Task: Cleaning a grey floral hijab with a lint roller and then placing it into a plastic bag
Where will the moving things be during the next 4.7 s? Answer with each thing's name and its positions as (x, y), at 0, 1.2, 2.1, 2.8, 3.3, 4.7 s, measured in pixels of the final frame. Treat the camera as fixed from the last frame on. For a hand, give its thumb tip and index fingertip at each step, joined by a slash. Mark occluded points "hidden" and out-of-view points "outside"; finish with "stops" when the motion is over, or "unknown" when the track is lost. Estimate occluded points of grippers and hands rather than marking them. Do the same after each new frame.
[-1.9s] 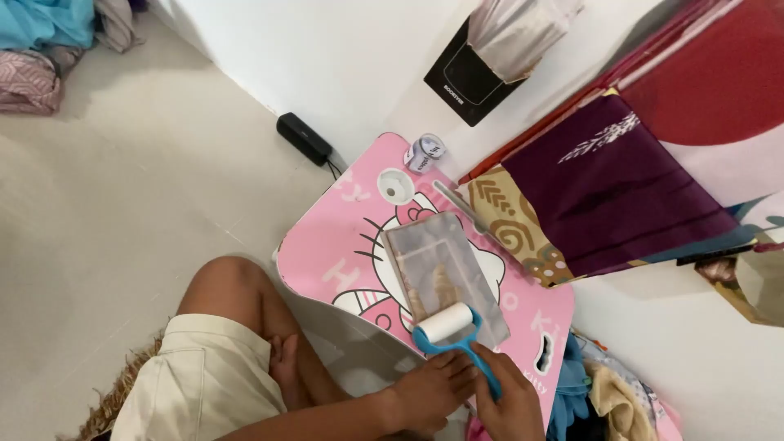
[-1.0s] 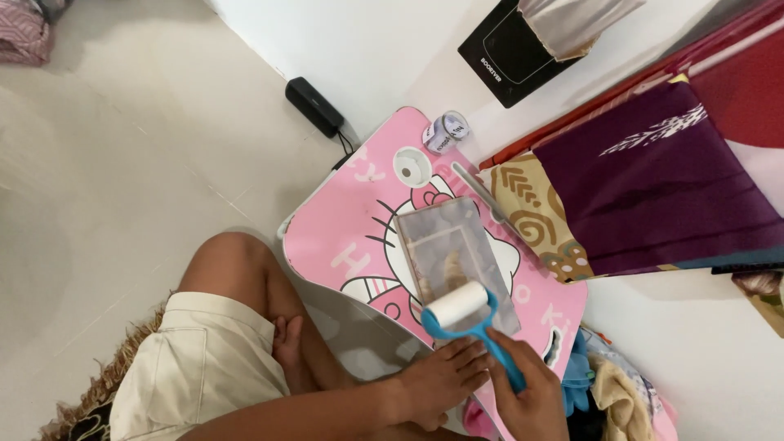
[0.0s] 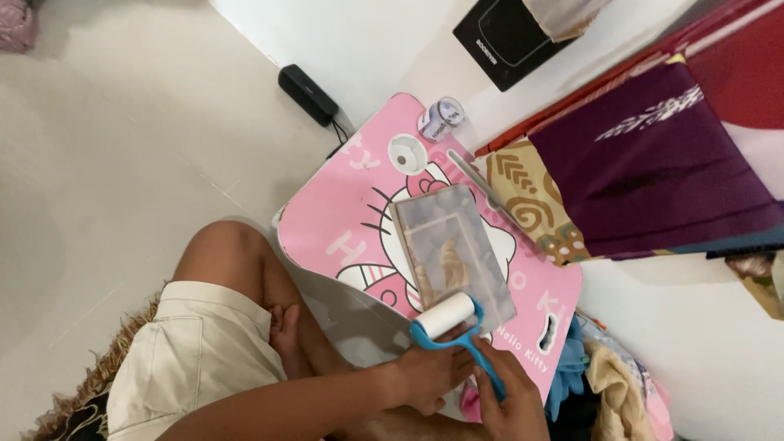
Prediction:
blue lint roller: (458, 338) (493, 310) (456, 315) (463, 317) (447, 295) (440, 219)
folded grey floral hijab: (451, 260) (448, 269) (441, 268) (442, 268) (444, 267) (430, 274)
left hand: (442, 401)/(482, 358) (432, 398)/(473, 355) (445, 376)/(461, 352) (413, 376)/(391, 345) (416, 351)/(422, 351) (406, 336)/(406, 329)
right hand: (480, 370)/(474, 336) (510, 342)/(510, 315) (468, 343)/(469, 318) (470, 352)/(477, 325) (454, 327)/(458, 300) (452, 248)/(454, 221)

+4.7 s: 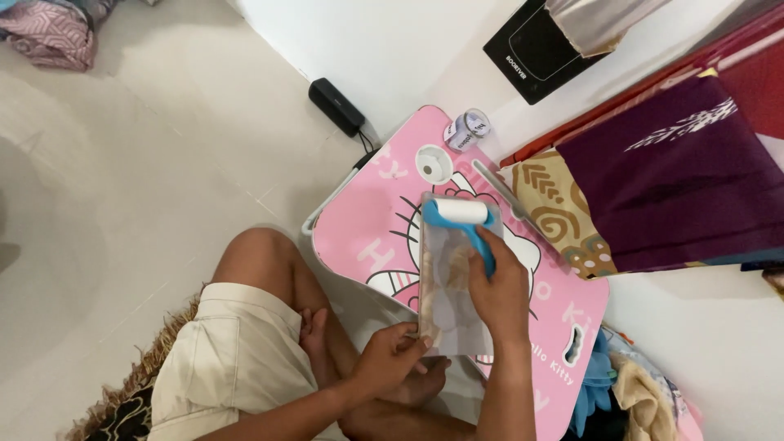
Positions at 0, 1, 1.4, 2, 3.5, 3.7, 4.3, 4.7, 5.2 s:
blue lint roller: (466, 225) (437, 285) (486, 328) (484, 286) (531, 337) (491, 322) (506, 246) (452, 300) (456, 228)
folded grey floral hijab: (453, 279) (457, 250) (450, 256) (446, 255) (463, 275) (467, 272) (476, 285) (464, 267) (437, 287)
left hand: (430, 339)/(429, 333) (407, 242)/(419, 215) (408, 244)/(423, 220) (408, 242)/(419, 222) (468, 368)/(487, 351) (467, 361)/(487, 348) (462, 366)/(462, 339) (415, 338)/(412, 349) (417, 340)/(399, 353)
right hand: (478, 253)/(479, 228) (466, 314)/(452, 288) (513, 358)/(502, 332) (510, 312)/(496, 290) (533, 372)/(546, 350) (492, 354)/(503, 328) (510, 273)/(516, 250) (455, 334)/(463, 305) (461, 254)/(465, 232)

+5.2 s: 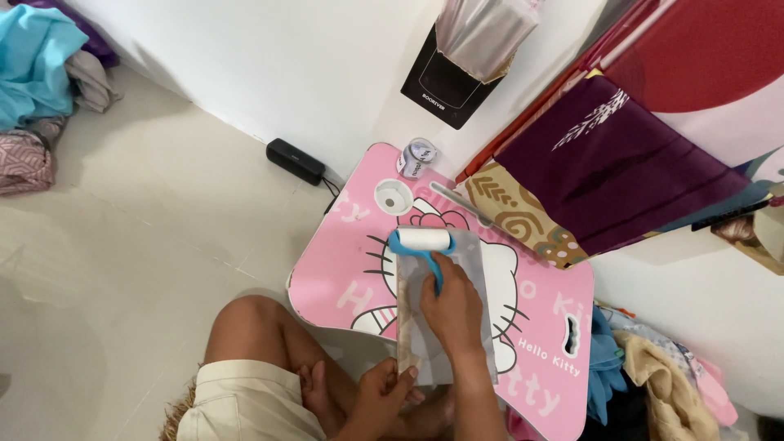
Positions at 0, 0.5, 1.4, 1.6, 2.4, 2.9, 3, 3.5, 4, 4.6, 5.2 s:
blue lint roller: (424, 252) (431, 231) outside (781, 269) stops
folded grey floral hijab: (423, 312) (425, 308) (433, 284) (439, 311) (439, 317) (432, 337) (434, 335) (446, 330) (448, 295) stops
left hand: (415, 370)/(399, 388) (412, 375)/(392, 373) (390, 291)/(398, 274) (409, 348)/(411, 292) (380, 349)/(415, 317) (372, 347)/(412, 339) (373, 346)/(412, 339) (394, 336)/(422, 311) (423, 298)/(406, 265) (414, 298)/(406, 275) (411, 300)/(406, 287)
right hand: (433, 277)/(433, 255) (441, 257)/(443, 233) (780, 289)/outside (766, 293)/outside (461, 343)/(457, 311) (470, 400)/(458, 356) (467, 398)/(459, 356) (475, 380)/(473, 351) (478, 319)/(477, 323) (484, 320)/(485, 323) (484, 321)/(490, 321)

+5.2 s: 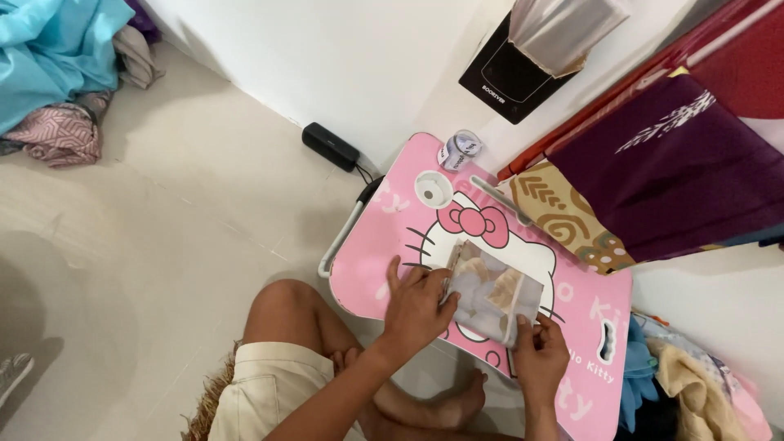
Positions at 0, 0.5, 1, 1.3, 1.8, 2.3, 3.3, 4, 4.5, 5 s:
folded grey floral hijab: (492, 292) (488, 297) (490, 301) (504, 310) (502, 306) (511, 333) (548, 325) (542, 323) (551, 313) (518, 308)
left hand: (454, 294)/(448, 280) (455, 305)/(453, 298) (454, 308)/(450, 300) (460, 310)/(469, 290) (485, 309)/(475, 267) (431, 354)/(469, 308) (479, 364)/(493, 314) (468, 361)/(482, 316) unknown
right hand: (524, 320)/(529, 319) (526, 321)/(541, 309) (524, 326)/(538, 310) (530, 326)/(551, 303) (488, 303)/(501, 273) (473, 377)/(501, 322) (501, 368)/(515, 330) (501, 384)/(526, 351) outside outside

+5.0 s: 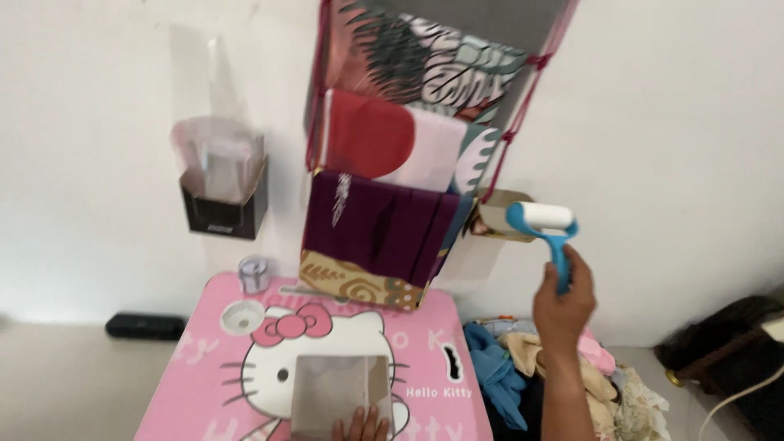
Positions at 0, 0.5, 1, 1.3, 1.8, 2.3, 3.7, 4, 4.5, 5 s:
blue lint roller: (551, 238) (350, 410) (307, 393) (354, 381) (357, 355) (399, 386) (400, 371) (381, 385) (410, 404) (381, 395)
folded grey floral hijab: (337, 380) (326, 390) (327, 404) (331, 399) (315, 398) (334, 398) (335, 393) (328, 392) (341, 393) (333, 395)
right hand: (551, 267)/(564, 248) (371, 418)/(361, 401) (328, 399)/(318, 384) (368, 385)/(361, 369) (373, 369)/(365, 347) (416, 385)/(406, 372) (407, 365)/(416, 380) (391, 372)/(407, 394) (416, 393)/(440, 415) (387, 386)/(407, 402)

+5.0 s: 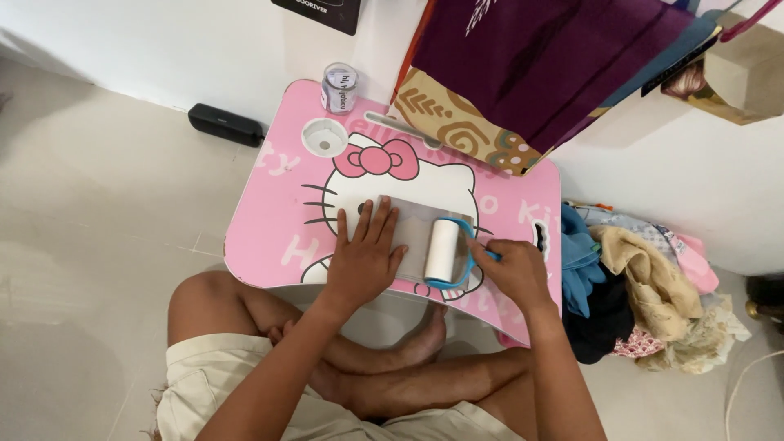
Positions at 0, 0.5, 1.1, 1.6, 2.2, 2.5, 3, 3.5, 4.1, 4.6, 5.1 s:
blue lint roller: (462, 254) (468, 225) (476, 243) (488, 277) (528, 257) (428, 251) (375, 233) (406, 222) (396, 245) (374, 244) (364, 236)
folded grey floral hijab: (416, 243) (422, 242) (420, 241) (424, 244) (400, 227) (393, 224) (407, 220) (391, 232) (400, 224) (403, 218) (406, 217)
left hand: (405, 246)/(396, 211) (406, 245)/(396, 210) (405, 246)/(395, 211) (403, 246)/(395, 211) (454, 298)/(451, 240) (453, 309)/(451, 261) (431, 280)/(435, 284) (438, 275)/(449, 254) (435, 279)/(441, 273) stops
right hand: (473, 248)/(489, 268) (482, 219)/(496, 244) (492, 240)/(503, 261) (500, 273)/(514, 297) (534, 276)/(541, 248) (442, 266)/(438, 234) (384, 245)/(380, 215) (418, 231)/(415, 205) (406, 253)/(400, 225) (385, 256)/(378, 227) (375, 249)/(371, 215)

